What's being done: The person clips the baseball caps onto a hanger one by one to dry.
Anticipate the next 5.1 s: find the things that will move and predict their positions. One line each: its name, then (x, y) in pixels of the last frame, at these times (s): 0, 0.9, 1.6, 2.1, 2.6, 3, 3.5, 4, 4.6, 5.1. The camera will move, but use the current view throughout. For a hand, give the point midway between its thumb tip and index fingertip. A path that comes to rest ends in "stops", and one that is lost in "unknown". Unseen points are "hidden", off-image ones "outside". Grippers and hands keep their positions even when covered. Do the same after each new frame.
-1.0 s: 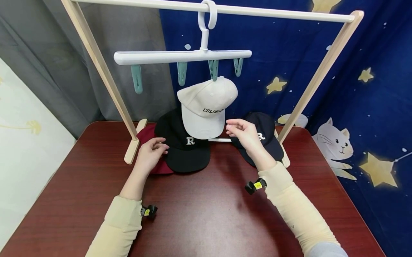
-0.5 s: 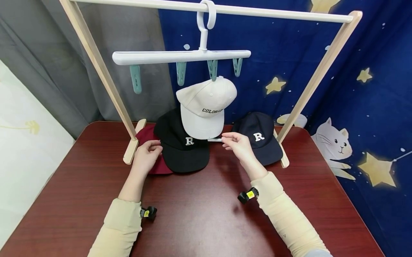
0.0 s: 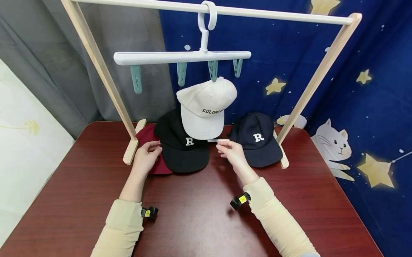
black baseball cap with white R: (182, 141) (182, 141) (181, 142) (180, 143) (180, 144) (178, 144) (176, 145) (174, 146) (170, 149) (164, 150)
left hand: (155, 145) (157, 147) (157, 149) (156, 152) (156, 155) (155, 155) (152, 157) (149, 160) (144, 165) (139, 170)
right hand: (214, 145) (208, 150) (204, 151) (203, 154) (202, 154) (202, 155) (199, 156) (195, 159) (191, 160) (186, 159)

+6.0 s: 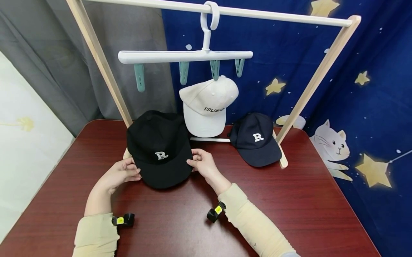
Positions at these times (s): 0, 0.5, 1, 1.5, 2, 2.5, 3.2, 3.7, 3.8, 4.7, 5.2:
black baseball cap with white R: (160, 149) (159, 145) (158, 139) (155, 134) (149, 130) (146, 128) (154, 125) (158, 121) (158, 120) (163, 115) (165, 113)
left hand: (136, 169) (133, 166) (135, 155) (130, 148) (123, 146) (120, 145) (129, 141) (134, 138) (135, 137) (139, 129) (140, 128)
right hand: (183, 157) (183, 155) (182, 150) (179, 147) (175, 143) (173, 142) (179, 139) (183, 137) (183, 136) (185, 132) (187, 132)

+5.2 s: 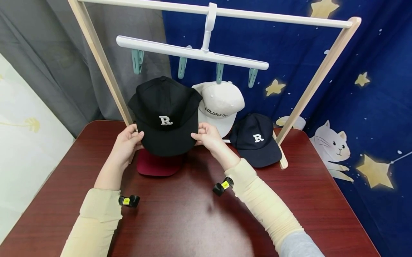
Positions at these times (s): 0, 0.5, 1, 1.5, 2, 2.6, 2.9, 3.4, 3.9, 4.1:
right hand: (188, 133) (189, 133) (191, 132) (191, 123) (194, 101) (190, 78) (186, 75) (181, 64) stops

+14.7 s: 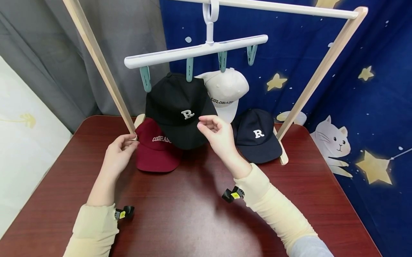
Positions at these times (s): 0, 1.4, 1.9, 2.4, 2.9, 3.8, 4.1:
left hand: (132, 139) (126, 150) (127, 150) (130, 151) stops
right hand: (195, 121) (180, 161) (173, 163) (173, 160) (175, 159) (173, 161) (171, 162)

